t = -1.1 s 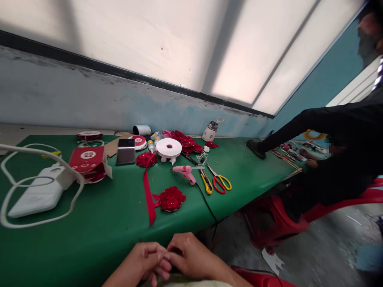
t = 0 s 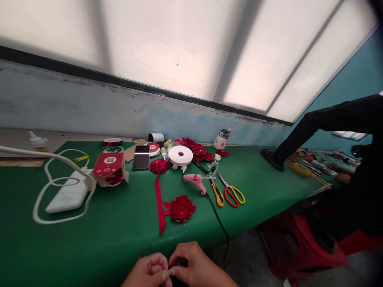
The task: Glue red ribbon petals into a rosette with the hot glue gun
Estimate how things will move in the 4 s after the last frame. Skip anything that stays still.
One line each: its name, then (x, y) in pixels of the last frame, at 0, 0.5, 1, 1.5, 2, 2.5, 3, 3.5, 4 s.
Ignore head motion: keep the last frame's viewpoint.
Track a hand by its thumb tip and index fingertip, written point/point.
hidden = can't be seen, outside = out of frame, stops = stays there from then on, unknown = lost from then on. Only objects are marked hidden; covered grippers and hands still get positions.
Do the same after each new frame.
left hand: (173, 271)/(166, 275) (167, 264)/(167, 271) (172, 260)/(172, 268) (169, 267)/(176, 256) (168, 266)/(177, 258) (172, 274)/(182, 257) (166, 271)/(179, 256) (168, 277)/(183, 265) outside
right hand: (174, 275)/(167, 270) (167, 272)/(167, 273) (167, 260)/(174, 266) (175, 259)/(175, 269) (177, 258)/(175, 265) (180, 254)/(181, 265) (176, 268)/(178, 271) (182, 263)/(181, 263) (180, 277)/outside

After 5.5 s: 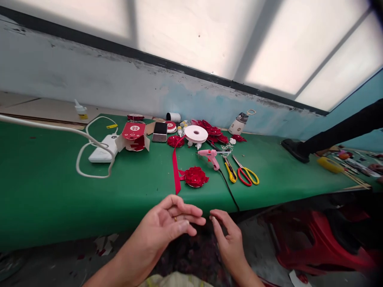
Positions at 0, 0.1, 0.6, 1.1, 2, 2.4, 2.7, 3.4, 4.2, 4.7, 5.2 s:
left hand: (191, 223)/(187, 216) (191, 213)/(184, 215) (178, 175)/(166, 193) (187, 178)/(191, 179) (196, 183)/(197, 186) (196, 181)/(197, 188) (198, 187)/(195, 193) (190, 211)/(185, 219) (188, 202)/(193, 205) (193, 209)/(196, 212) (194, 208)/(195, 210)
right hand: (215, 221)/(210, 216) (210, 225)/(205, 221) (194, 216)/(188, 218) (207, 183)/(202, 182) (197, 182)/(195, 185) (195, 184)/(196, 186) (195, 191)/(196, 192) (196, 216)/(197, 210) (193, 209)/(193, 205) (197, 208)/(195, 210) (199, 212)/(198, 217)

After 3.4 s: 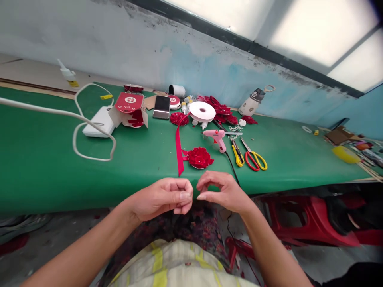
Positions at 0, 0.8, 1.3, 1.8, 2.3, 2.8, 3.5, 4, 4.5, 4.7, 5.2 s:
left hand: (192, 195)/(187, 201) (190, 184)/(195, 188) (195, 191)/(198, 195) (196, 191)/(198, 193) (193, 182)/(198, 184) (201, 184)/(200, 184) (190, 181)/(182, 193) (198, 186)/(196, 190) (198, 186)/(198, 190) (198, 186)/(198, 190) (200, 188)/(199, 194)
right hand: (198, 199)/(200, 193) (195, 192)/(195, 187) (199, 191)/(198, 193) (202, 195)/(200, 200) (208, 184)/(206, 190) (203, 180)/(200, 181) (207, 184)/(208, 181) (207, 189)/(209, 192) (204, 192)/(201, 189) (203, 192)/(198, 190) (203, 192)/(201, 197)

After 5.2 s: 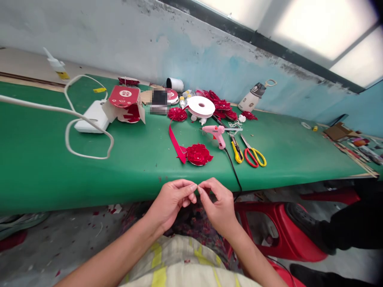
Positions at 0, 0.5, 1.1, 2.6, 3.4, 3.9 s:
left hand: (198, 185)/(198, 191) (201, 188)/(197, 196) (208, 198)/(203, 207) (205, 193)/(202, 201) stops
right hand: (202, 189)/(199, 194) (204, 193)/(201, 194) (212, 204)/(208, 203) (212, 200)/(210, 196) (211, 198)/(211, 198) (211, 196)/(211, 194)

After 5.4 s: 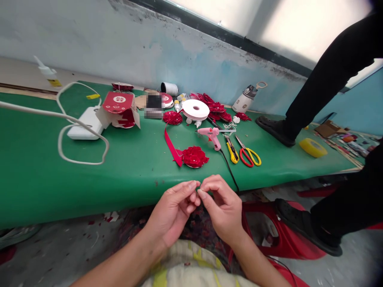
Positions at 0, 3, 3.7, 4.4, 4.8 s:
pink hot glue gun: (212, 134) (209, 136) (221, 134) stops
right hand: (204, 192)/(202, 195) (207, 138)/(209, 137) (219, 134)/(221, 131) (226, 138)/(227, 135) (195, 145)/(195, 144)

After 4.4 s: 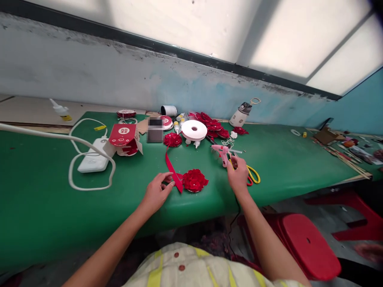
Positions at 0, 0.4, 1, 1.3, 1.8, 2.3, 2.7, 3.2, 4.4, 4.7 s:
red ribbon rosette with tails: (194, 180) (195, 182) (211, 172) (176, 196) (143, 162) (181, 144) (200, 109) (197, 111) stops
left hand: (174, 181)/(174, 176) (165, 178)/(164, 175) (167, 178)/(167, 173) (175, 191)/(176, 170) (139, 159)/(139, 154) (171, 145)/(169, 140) (160, 150)/(161, 143) (161, 150)/(163, 146) (156, 146)/(158, 154) (153, 147)/(156, 153)
right hand: (225, 160)/(225, 156) (196, 168)/(196, 166) (215, 159)/(215, 159) (170, 177)/(167, 176) (193, 179)/(191, 182) (182, 142)/(183, 141) (200, 102)/(202, 103) (200, 100)/(202, 100) (196, 163)/(193, 166) (196, 165)/(193, 166)

